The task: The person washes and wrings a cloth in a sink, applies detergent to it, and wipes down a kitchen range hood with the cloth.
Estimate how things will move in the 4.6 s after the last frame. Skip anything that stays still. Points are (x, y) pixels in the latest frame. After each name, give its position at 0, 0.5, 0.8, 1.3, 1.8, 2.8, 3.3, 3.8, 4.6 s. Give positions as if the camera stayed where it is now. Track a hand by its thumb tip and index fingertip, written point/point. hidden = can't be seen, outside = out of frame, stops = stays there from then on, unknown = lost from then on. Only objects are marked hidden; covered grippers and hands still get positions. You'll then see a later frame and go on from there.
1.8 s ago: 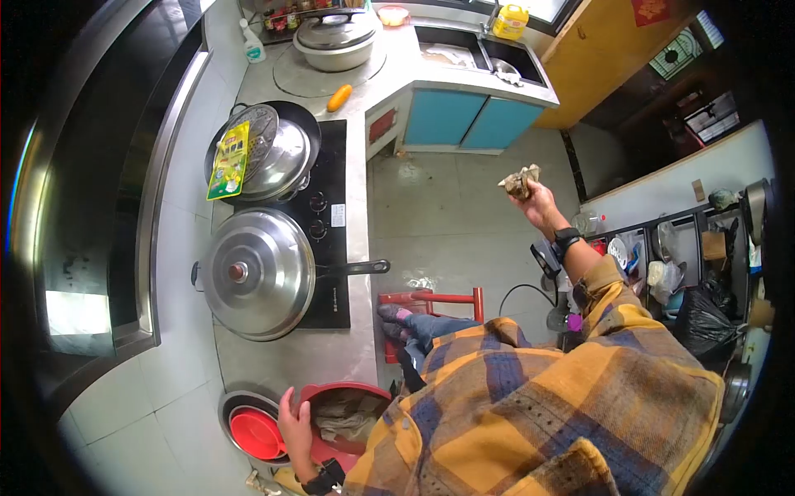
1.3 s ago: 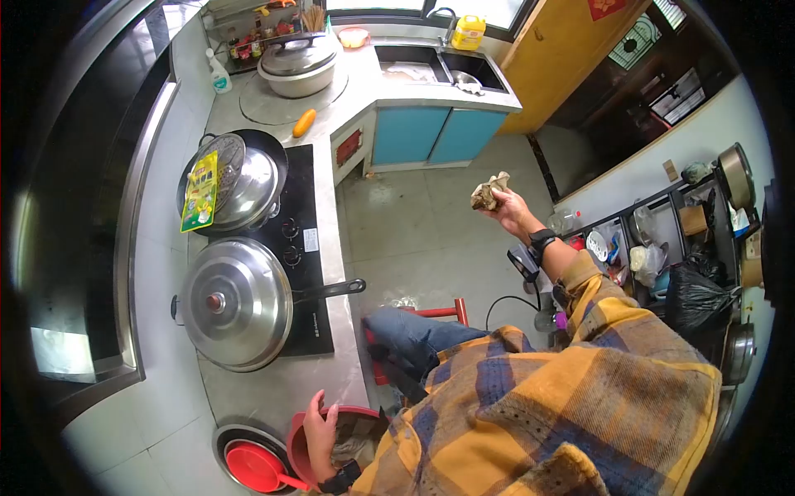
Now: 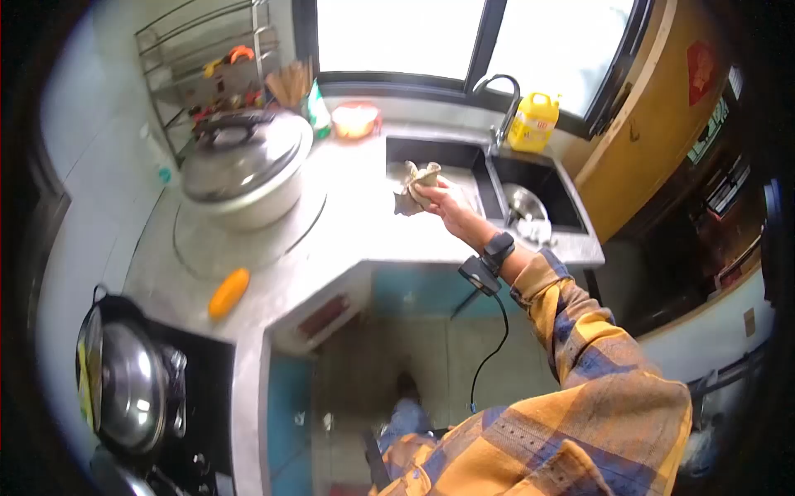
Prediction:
beige cleaning cloth: hidden (446, 183) (438, 199) (435, 196) (432, 193) (422, 215) (421, 195) (427, 194) (428, 180)

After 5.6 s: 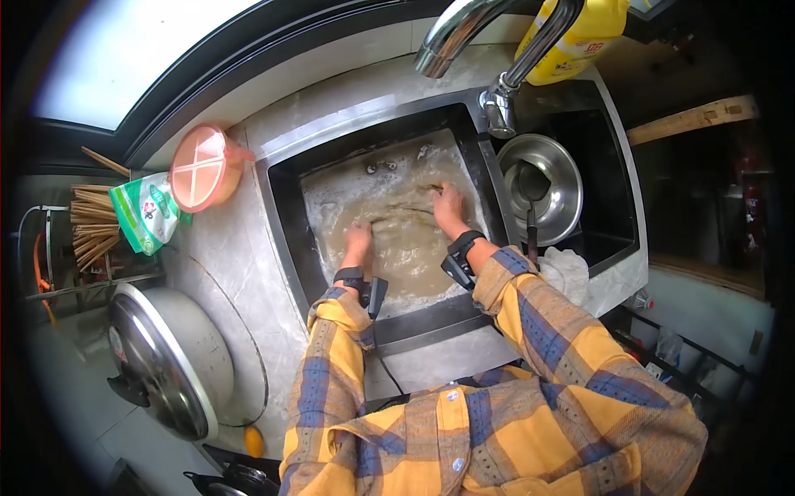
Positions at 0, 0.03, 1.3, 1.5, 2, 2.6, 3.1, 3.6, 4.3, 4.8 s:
beige cleaning cloth: (401, 213) (402, 209) (400, 214) (386, 227) (370, 223) (385, 236) (378, 214) (401, 207) (390, 206) (386, 218)
left hand: (371, 222)/(368, 221) (371, 220)/(367, 221) (381, 225)/(373, 224) (368, 205)/(386, 213) (376, 211)/(386, 215) (363, 213)/(377, 217) (384, 209)/(395, 210) (373, 208)/(374, 209) (386, 197)/(400, 203) (363, 202)/(384, 204)
right hand: (420, 196)/(431, 185) (423, 190)/(434, 181) (415, 204)/(417, 199) (383, 211)/(389, 206) (366, 211)/(371, 209) (388, 219)/(399, 212) (376, 214)/(384, 210) (425, 190)/(439, 174) (382, 198)/(391, 200) (395, 210)/(409, 197)

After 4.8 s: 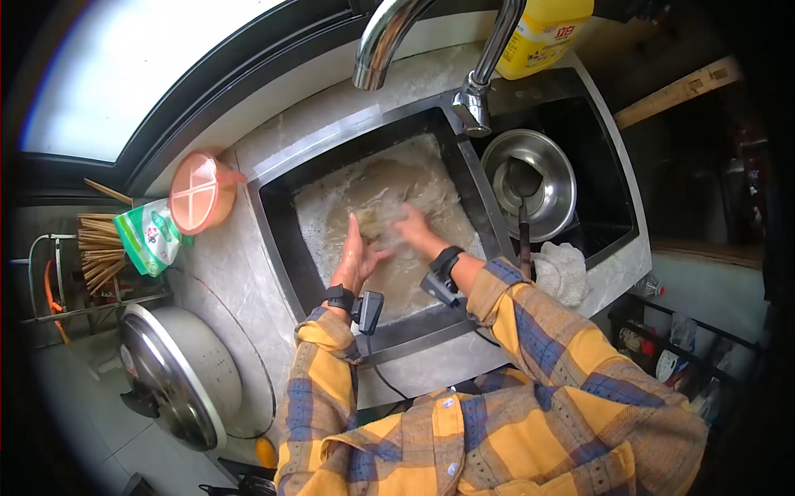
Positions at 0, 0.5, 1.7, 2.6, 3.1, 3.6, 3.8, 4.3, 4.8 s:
beige cleaning cloth: (376, 227) (361, 213) (369, 240) (374, 250) (378, 260) (594, 160) (627, 171) (607, 128) (615, 71)
left hand: (352, 214)/(374, 214) (355, 213)/(372, 219) (356, 227)/(364, 220) (361, 265)/(360, 265) (365, 231)/(392, 232) (567, 149)/(571, 141) (605, 154)/(586, 144) (601, 135)/(599, 128) (635, 75)/(633, 60)
right hand: (385, 218)/(399, 204) (352, 223)/(364, 223) (368, 214)/(370, 210) (365, 240)/(344, 258) (389, 265)/(379, 259) (627, 127)/(619, 124) (648, 113)/(642, 106) (653, 158)/(635, 150) outside

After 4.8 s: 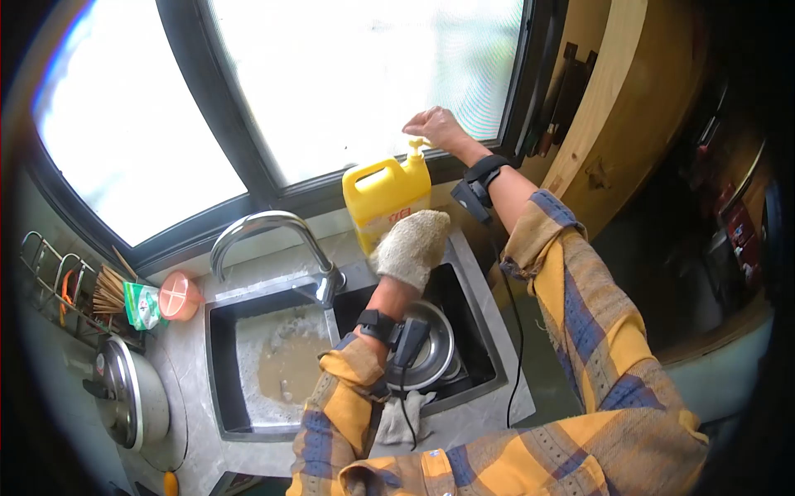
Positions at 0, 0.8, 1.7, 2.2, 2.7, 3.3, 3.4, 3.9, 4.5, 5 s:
beige cleaning cloth: (412, 246) (437, 202) (428, 203) (363, 221) outside hidden hidden hidden hidden hidden
left hand: (439, 242)/(438, 227) (458, 193)/(452, 180) (454, 195)/(450, 173) (400, 213)/(388, 195) outside unknown
right hand: (406, 130)/(405, 128) (404, 163)/(400, 160) (412, 152)/(401, 145) (351, 186)/(332, 178) outside unknown

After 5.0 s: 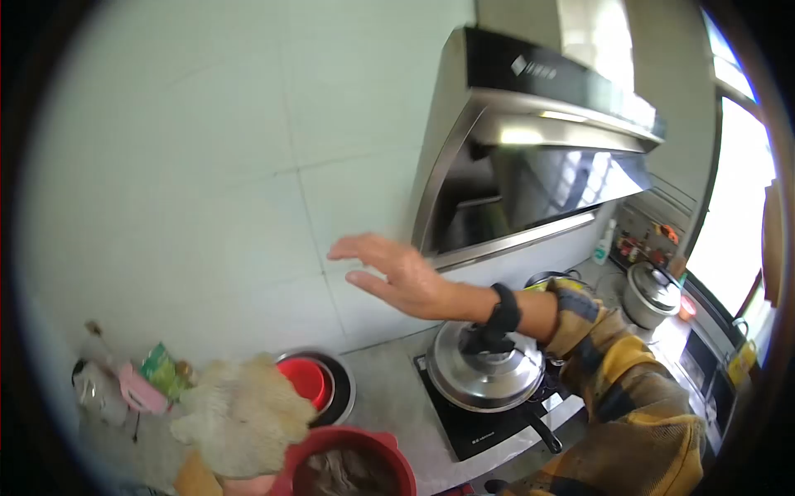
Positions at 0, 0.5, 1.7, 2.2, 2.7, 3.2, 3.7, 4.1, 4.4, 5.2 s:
beige cleaning cloth: (242, 415) (321, 381) (545, 64) outside (525, 32) (512, 76) (490, 81) (491, 71) (480, 79) (460, 73)
left hand: (333, 390)/(342, 367) (268, 371)/(274, 343) (517, 62)/(467, 34) (510, 83)/(459, 20) (378, 96)/(364, 68) (355, 99)/(354, 59) stops
right hand: (355, 279)/(337, 252) (348, 410)/(337, 407) (546, 73)/(545, 70) outside (531, 23)/(530, 25) (529, 69)/(520, 73) (493, 77)/(485, 79) (520, 67)/(505, 76) (488, 79)/(487, 84) (488, 60)/(479, 71)

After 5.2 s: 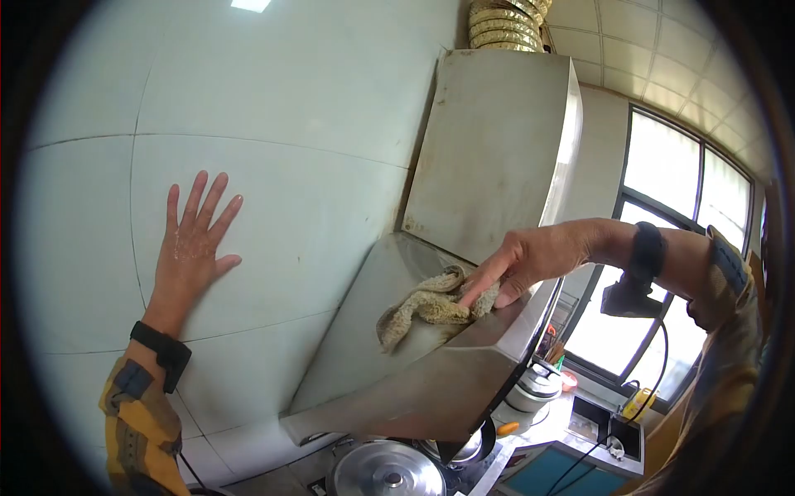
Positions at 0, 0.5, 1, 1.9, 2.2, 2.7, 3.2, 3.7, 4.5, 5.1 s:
beige cleaning cloth: (432, 305) (485, 265) (467, 265) (468, 76) (430, 197) (500, 93) (491, 252) (565, 61) (580, 98) (553, 192)
left hand: (233, 266)/(241, 195) (234, 268)/(242, 197) (235, 265)/(238, 197) (233, 269)/(241, 200) (233, 268)/(240, 200) (231, 268)/(241, 201) (232, 266)/(238, 199) (228, 263)/(244, 202) (599, 419)/(573, 325) (512, 399)/(539, 332)
right hand: (494, 313)/(459, 303) (487, 281)/(481, 268) (456, 275)/(448, 262) (482, 77)/(470, 66) (439, 196)/(423, 196) (517, 98)/(504, 89) (501, 241)/(491, 246) (567, 67)/(568, 53) (583, 123)/(585, 98) (545, 209)/(550, 188)

